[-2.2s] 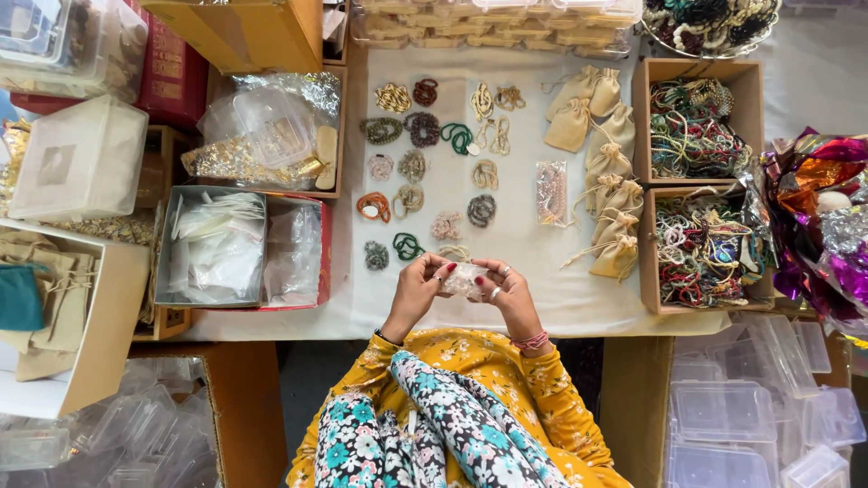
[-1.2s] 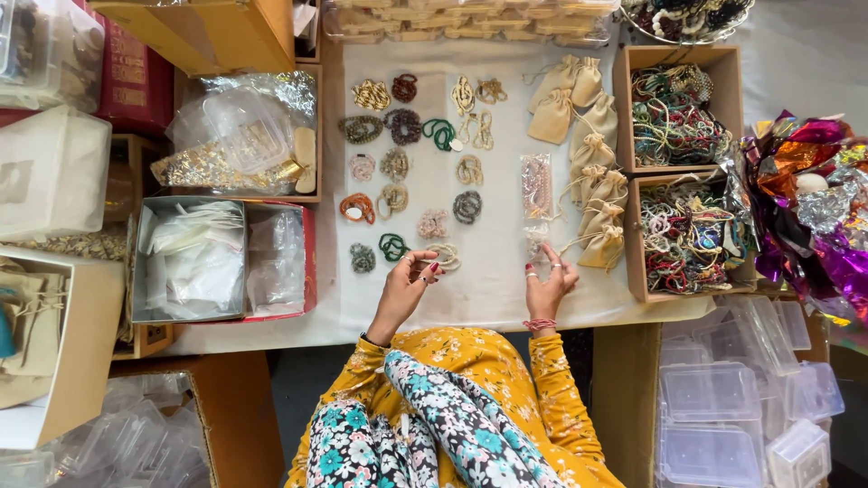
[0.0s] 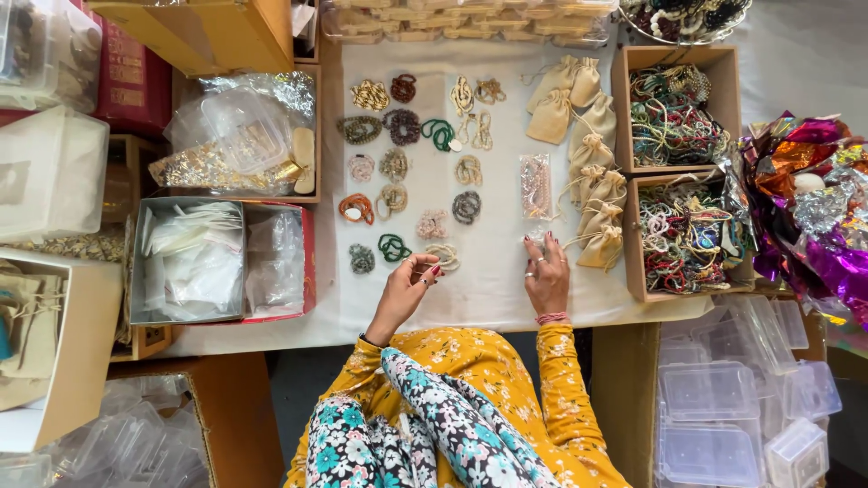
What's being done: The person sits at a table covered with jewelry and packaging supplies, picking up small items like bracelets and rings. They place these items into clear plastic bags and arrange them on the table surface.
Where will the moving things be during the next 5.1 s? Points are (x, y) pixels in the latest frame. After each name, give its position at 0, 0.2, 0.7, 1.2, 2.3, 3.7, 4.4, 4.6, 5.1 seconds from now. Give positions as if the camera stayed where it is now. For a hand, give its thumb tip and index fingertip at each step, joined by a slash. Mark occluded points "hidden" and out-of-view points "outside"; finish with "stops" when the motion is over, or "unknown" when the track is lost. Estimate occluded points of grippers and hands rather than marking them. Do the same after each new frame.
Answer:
small clear plastic bag: hidden hidden hidden hidden (278, 246) (281, 247) (415, 282) (413, 288) (425, 287)
left hand: (434, 270)/(436, 261) (434, 270)/(436, 260) (431, 268)/(433, 259) (423, 264)/(421, 251) (267, 261)/(258, 250) (283, 268)/(278, 264) (402, 278)/(392, 266) (400, 275)/(399, 274) (414, 282)/(402, 266)
right hand: (535, 262)/(528, 238) (536, 255)/(526, 229) (516, 263)/(538, 233) (514, 261)/(533, 232) (456, 248)/(474, 219) (460, 251)/(476, 222) (437, 285)/(430, 281) (434, 291)/(427, 286) (445, 285)/(439, 281)

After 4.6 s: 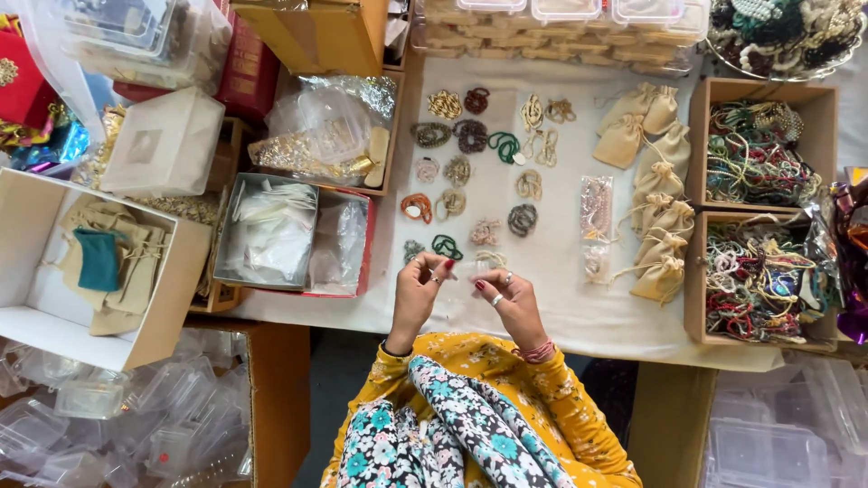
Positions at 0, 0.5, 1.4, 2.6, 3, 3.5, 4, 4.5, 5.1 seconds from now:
small clear plastic bag: (461, 281) (473, 281) (480, 285) (472, 274) (477, 271) (479, 260) (480, 249) stops
left hand: (451, 265)/(450, 265) (463, 274)/(455, 256) (476, 292)/(471, 286) (459, 277)/(470, 258) (484, 293)/(483, 246) (483, 267)/(490, 232) (490, 259)/(479, 216) (488, 256)/(468, 210) (485, 261)/(476, 221)
right hand: (481, 286)/(475, 281) (493, 283)/(488, 278) (495, 293)/(497, 270) (476, 295)/(484, 286) (482, 279)/(475, 269) (485, 260)/(478, 256) (483, 252)/(476, 247) (482, 253)/(474, 248) (478, 261)/(475, 256)

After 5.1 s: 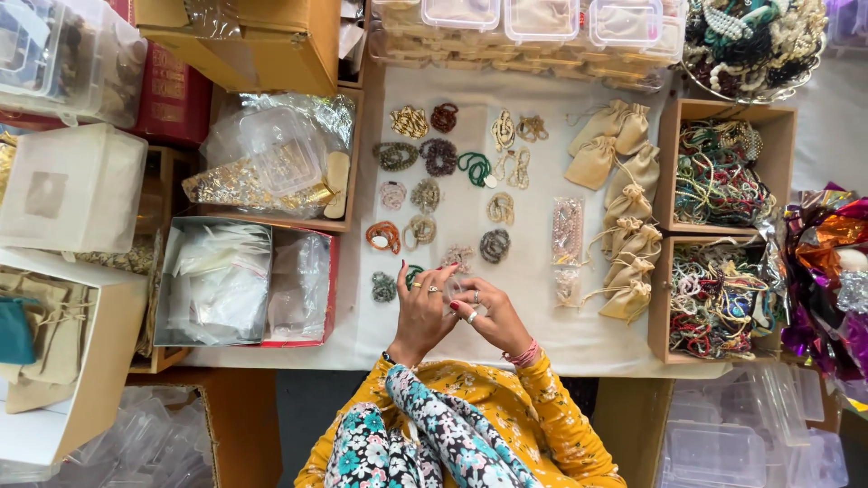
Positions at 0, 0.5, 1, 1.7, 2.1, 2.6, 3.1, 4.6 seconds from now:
small clear plastic bag: (456, 291) (438, 280) (435, 276) (458, 277) (462, 301) (468, 318) (471, 326) (477, 316)
cream bead strand: (503, 129) (503, 129) (502, 126) (513, 221) (476, 290) (477, 312) (474, 321) (481, 314)
left hand: (463, 304)/(452, 267) (452, 285)/(437, 255) (449, 284)/(435, 250) (478, 286)/(456, 245) (487, 316)/(470, 273) (485, 326)/(475, 293) (486, 334)/(475, 295) (482, 323)/(469, 275)
right hand: (456, 307)/(453, 301) (511, 190)/(512, 177) (500, 135)/(509, 120) (519, 221)/(510, 207) (495, 302)/(487, 285) (485, 319)/(495, 295) (488, 333)/(490, 314) (476, 322)/(482, 312)

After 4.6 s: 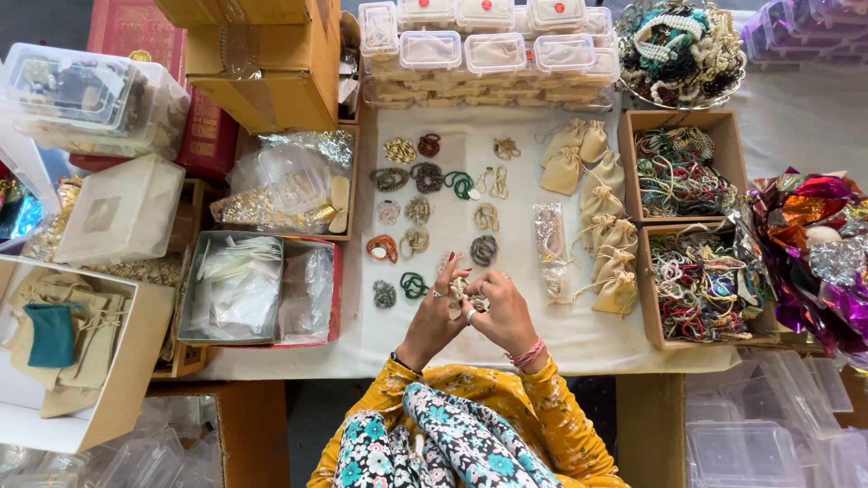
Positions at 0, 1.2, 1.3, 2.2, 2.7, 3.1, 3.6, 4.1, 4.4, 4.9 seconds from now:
small clear plastic bag: (465, 298) (464, 297) (463, 296) (462, 304) (466, 308) (464, 306) (469, 311) (459, 304) (456, 304) (446, 300)
cream bead strand: (468, 296) (468, 292) (465, 290) (464, 300) (468, 305) (467, 304) (472, 311) (459, 304) (456, 305) (446, 302)
left hand: (471, 308)/(452, 258) (475, 308)/(465, 273) (475, 308)/(463, 270) (476, 315)/(458, 265) (481, 316)/(458, 266) (476, 317)/(457, 268) (475, 323)/(466, 268) (477, 316)/(459, 258) (474, 319)/(471, 291) (454, 317)/(455, 274)
right hand: (465, 304)/(469, 294) (478, 302)/(473, 285) (479, 306)/(471, 285) (474, 308)/(481, 288) (484, 294)/(478, 277) (493, 296)/(484, 288) (472, 310)/(463, 302) (474, 309)/(469, 300) (474, 307)/(469, 296) (463, 304)/(457, 285)

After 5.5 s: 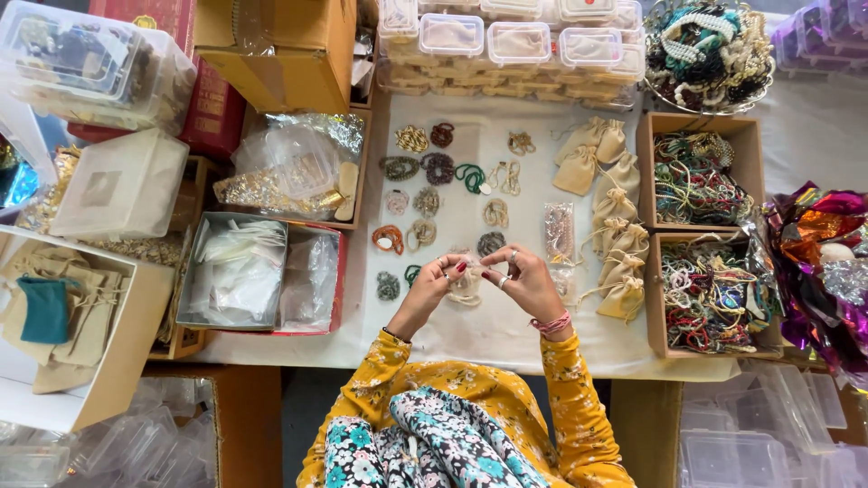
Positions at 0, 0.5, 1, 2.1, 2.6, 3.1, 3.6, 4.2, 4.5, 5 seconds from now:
small clear plastic bag: (467, 278) (482, 267) (492, 262) (504, 264) (502, 278) (500, 290) (493, 291) (487, 286) (487, 287) (491, 296)
cream bead strand: (465, 282) (481, 271) (488, 263) (501, 271) (500, 286) (499, 295) (494, 295) (485, 290) (487, 290) (490, 298)
left hand: (461, 267)/(469, 263) (479, 259)/(489, 258) (492, 268)/(496, 247) (497, 261)/(507, 249) (501, 268)/(512, 261) (496, 280)/(501, 274) (493, 282)/(495, 279) (478, 274)/(487, 277) (521, 303)/(497, 267) (505, 300)/(493, 280)
right hand: (485, 273)/(486, 261) (507, 259)/(500, 254) (502, 267)/(504, 249) (523, 270)/(529, 252) (526, 287)/(523, 275) (521, 284)/(527, 276) (513, 287)/(513, 282) (507, 287)/(510, 271) (508, 289)/(512, 280) (511, 306)/(515, 291)

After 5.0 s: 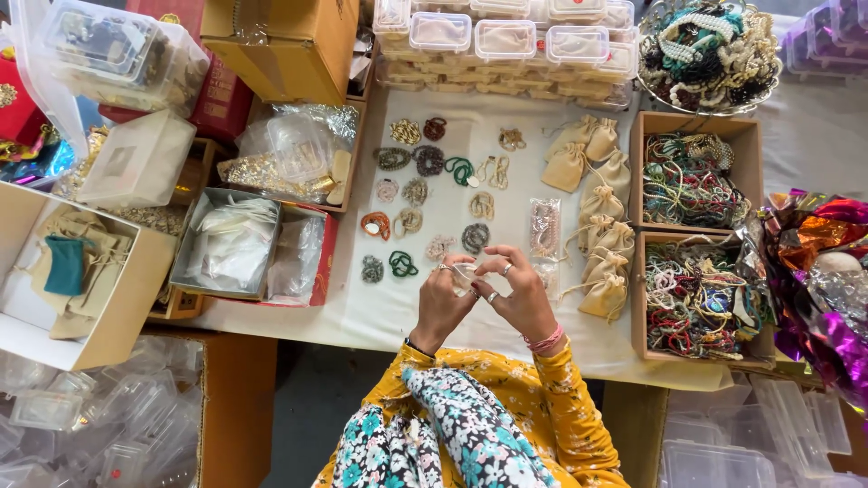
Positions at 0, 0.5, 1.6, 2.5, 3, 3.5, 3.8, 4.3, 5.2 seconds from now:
small clear plastic bag: (465, 277) (467, 279) (473, 267) (528, 181) stops
cream bead strand: (464, 279) (465, 282) (472, 271) (527, 186) stops
left hand: (480, 282)/(469, 262) (480, 286)/(473, 265) (472, 259)/(473, 260) (429, 241)/(437, 241) (425, 249)/(433, 247) (412, 260)/(418, 257) (369, 253)/(370, 244) (304, 252)/(301, 237) (304, 217)/(304, 219)
right hand: (478, 284)/(481, 270) (478, 286)/(482, 274) (482, 262)/(485, 248) (541, 165)/(541, 161) (538, 194)/(546, 177) (503, 234)/(508, 210) (479, 252)/(485, 217) (484, 253)/(500, 220) (484, 253)/(499, 220)

